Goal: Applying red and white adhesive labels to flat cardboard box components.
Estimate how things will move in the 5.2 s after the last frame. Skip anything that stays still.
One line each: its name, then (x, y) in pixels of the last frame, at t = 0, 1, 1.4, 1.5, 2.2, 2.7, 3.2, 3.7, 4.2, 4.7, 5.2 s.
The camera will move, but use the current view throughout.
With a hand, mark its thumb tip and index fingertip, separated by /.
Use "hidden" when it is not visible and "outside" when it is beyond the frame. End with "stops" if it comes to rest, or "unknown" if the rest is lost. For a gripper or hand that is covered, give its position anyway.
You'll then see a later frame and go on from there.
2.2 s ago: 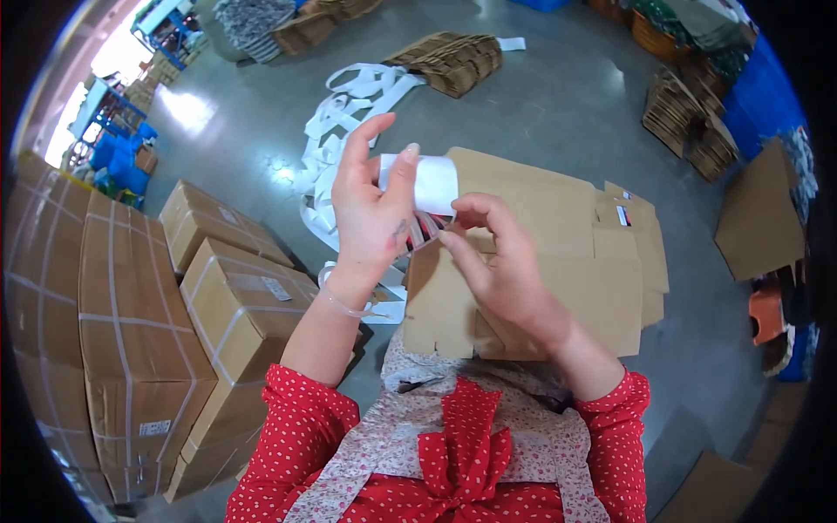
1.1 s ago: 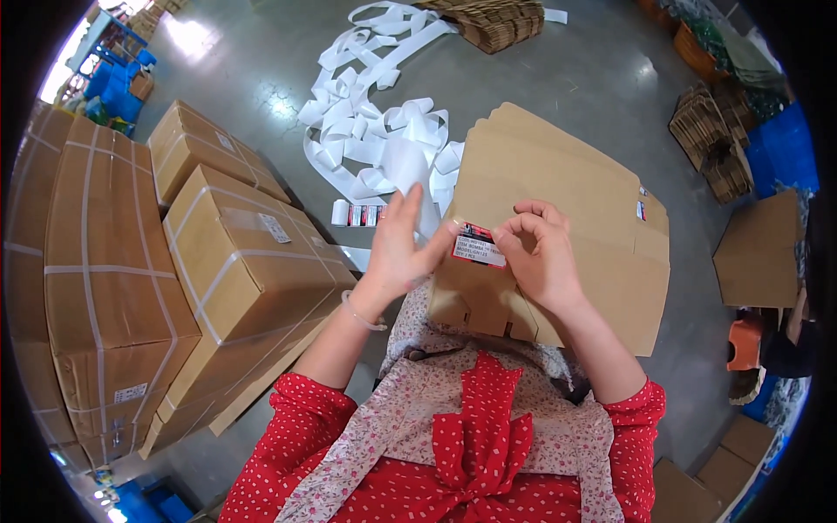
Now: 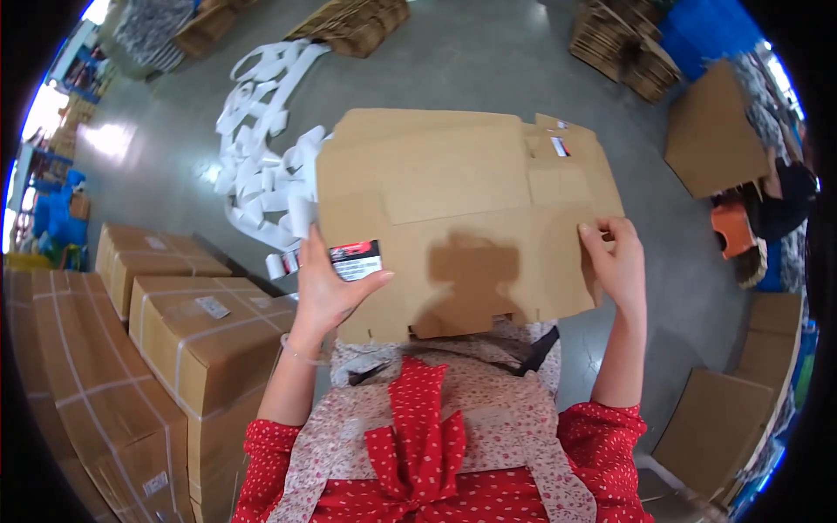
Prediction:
white label backing strip: (302, 212) (295, 189) (268, 180) (271, 194) (263, 227) (262, 222) (276, 209) (251, 228) (243, 203) (253, 222) (270, 235)
flat cardboard box blank: (460, 233) (578, 187) (578, 187) (578, 187) (578, 187) (578, 187) hidden hidden hidden hidden hidden
flat cardboard box blank: (425, 119) (425, 119) (425, 119) (425, 119) (425, 119) (425, 119) (470, 217) (585, 189) (541, 199) stops
red and white label: (356, 260) (545, 151) (545, 151) (545, 151) hidden hidden hidden hidden hidden hidden hidden
red and white label: hidden hidden (297, 229) (295, 236) (356, 264) (353, 261) (376, 237) (537, 139) (510, 164) hidden hidden
red and white label: hidden hidden hidden hidden hidden hidden hidden hidden (291, 250) (299, 258) (315, 275)
left hand: (390, 275)/(343, 221) (282, 177)/(250, 140) (253, 196)/(261, 166) (249, 200)/(275, 181) (316, 262)/(274, 237) (336, 268)/(267, 233) (358, 264)/(283, 214) (235, 230)/(200, 206) (221, 214)/(240, 189) (211, 222)/(275, 217) (227, 233)/(294, 234)
right hand: (592, 230)/(604, 226) (505, 189)/(518, 160) (321, 242)/(310, 217) (325, 253)/(312, 230) (361, 257)/(372, 250) (479, 203)/(496, 168) (621, 209)/(616, 209) (623, 214)/(634, 209) (303, 251)/(291, 221) (313, 282)/(295, 267) (316, 286)/(304, 283)

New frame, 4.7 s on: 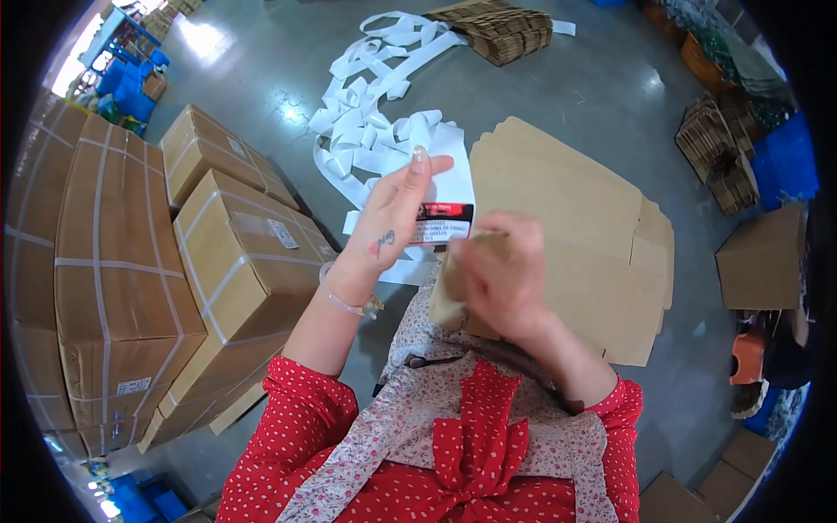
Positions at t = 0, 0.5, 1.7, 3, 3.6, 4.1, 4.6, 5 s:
white label backing strip: (445, 170) (450, 190) (431, 192) (490, 163) (475, 149) (459, 154) (453, 176) (390, 176)
red and white label: (442, 222) (439, 244) (482, 249) (661, 218) hidden hidden hidden hidden
red and white label: hidden hidden hidden hidden (473, 216) (454, 205) (437, 223) (434, 280)
left hand: (414, 148)/(454, 176) (420, 166)/(460, 198) (479, 251)/(440, 205) (480, 150)/(462, 107) (472, 162)/(473, 155) (443, 148)/(457, 143) (409, 155)/(438, 158) (361, 149)/(361, 150)
right hand: (470, 249)/(468, 229) (465, 254)/(462, 247) (612, 233)/(631, 223) (611, 243)/(618, 228) (500, 214)/(500, 190) (476, 213)/(479, 185) (475, 229)/(473, 212) (464, 271)/(470, 261)

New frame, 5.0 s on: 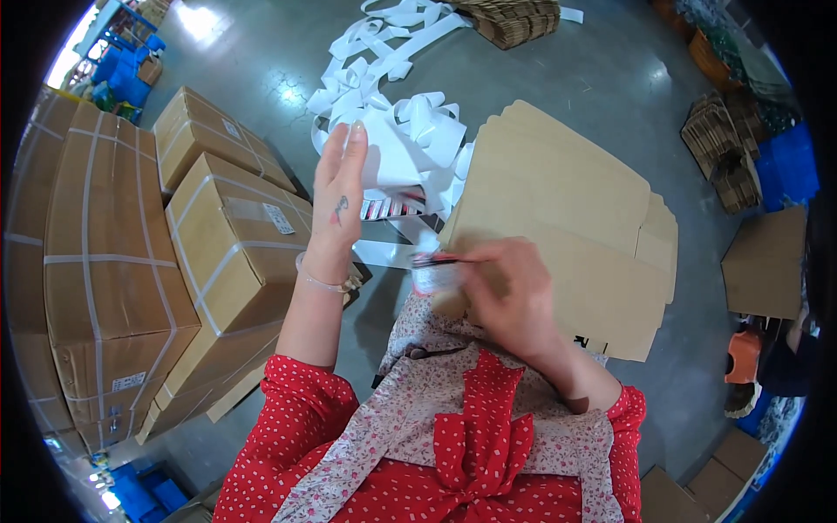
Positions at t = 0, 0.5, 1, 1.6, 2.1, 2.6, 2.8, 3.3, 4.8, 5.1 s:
white label backing strip: (390, 160) (404, 160) (434, 167) (422, 168) (508, 150) (478, 161) (439, 178) (418, 172) (431, 170) (474, 155)
flat cardboard box blank: (556, 238) (556, 238) (554, 239) (671, 258) (672, 259) (672, 259) (672, 259) (672, 259) hidden hidden
flat cardboard box blank: hidden hidden hidden (559, 236) (559, 236) (559, 236) (559, 236) (559, 236) (659, 261) (671, 255)
red and white label: (435, 271) (486, 230) (488, 229) (685, 191) (659, 220) (659, 220) (659, 220) hidden hidden hidden
red and white label: hidden hidden hidden hidden hidden (467, 213) (458, 250) (490, 223) (632, 204) hidden
left hand: (359, 130)/(358, 132) (474, 240)/(410, 173) (501, 249)/(439, 175) (429, 183)/(405, 152) (499, 129)/(477, 82) (460, 134)/(486, 167) (407, 126)/(438, 147) (459, 213)/(429, 185) (424, 172)/(416, 139) (458, 128)/(441, 94)
right hand: (468, 263)/(475, 252) (498, 230)/(515, 224) (668, 276)/(688, 272) (670, 321)/(665, 322) (576, 221)/(589, 198) (501, 217)/(505, 200) (468, 258)/(475, 245) (507, 222)/(519, 219) (660, 311)/(665, 315) (584, 224)/(597, 201)

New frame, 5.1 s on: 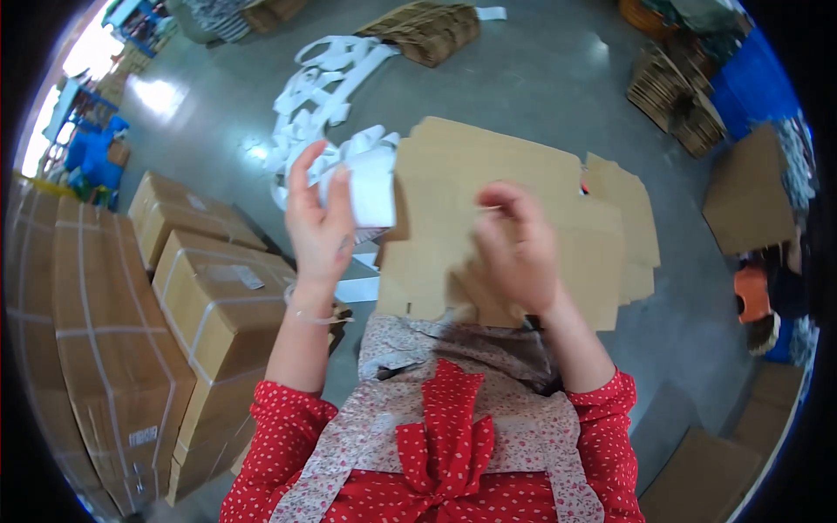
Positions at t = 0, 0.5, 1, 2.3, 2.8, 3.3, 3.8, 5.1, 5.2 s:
white label backing strip: (366, 190) (359, 194) (345, 221) (365, 201) (362, 189) (363, 184) (338, 207) (368, 199) (362, 191)
flat cardboard box blank: (494, 229) (494, 229) (494, 229) (540, 223) (625, 222) (625, 222) (625, 222) (625, 222) hidden
flat cardboard box blank: hidden hidden hidden (500, 228) (500, 228) (500, 228) (500, 228) (525, 224) (589, 193)
red and white label: hidden (376, 233) (422, 251) (461, 186) (610, 193) (610, 193) (610, 193) hidden hidden
red and white label: hidden hidden hidden hidden hidden (376, 216) (394, 272) (435, 220) (545, 127)
left hand: (344, 171)/(326, 145) (333, 188)/(368, 198) (321, 215)/(330, 211) (385, 212)/(364, 200) (351, 187)/(321, 150) (349, 173)/(355, 161) (305, 181)/(323, 182) (419, 222)/(385, 204) (388, 207)/(361, 194)
right hand: (492, 221)/(498, 195) (393, 232)/(387, 209) (427, 251)/(432, 243) (649, 268)/(646, 262) (625, 237)/(636, 227) (395, 226)/(392, 196) (412, 266)/(413, 253) (644, 256)/(643, 249) (658, 265)/(656, 261)

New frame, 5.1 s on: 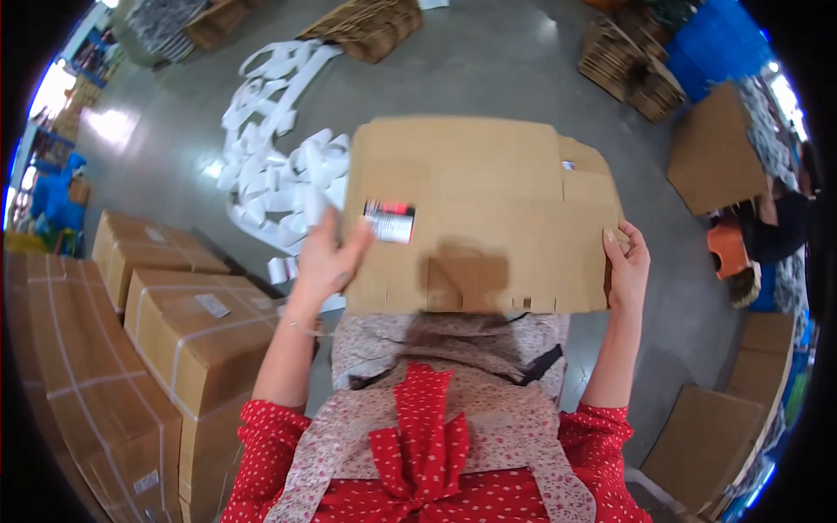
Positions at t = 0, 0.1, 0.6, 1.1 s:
white label backing strip: (314, 212) (307, 203) (306, 209) (265, 210)
flat cardboard box blank: (479, 217) (547, 176) (564, 208) (564, 208)
red and white label: (388, 221) (495, 111) (546, 174) (546, 174)
left hand: (367, 229)/(333, 213) (335, 218)/(308, 206) (303, 212)/(285, 179) (245, 197)/(236, 163)
right hand: (612, 234)/(610, 227) (628, 240)/(626, 236) (582, 215)/(586, 201) (311, 231)/(311, 200)

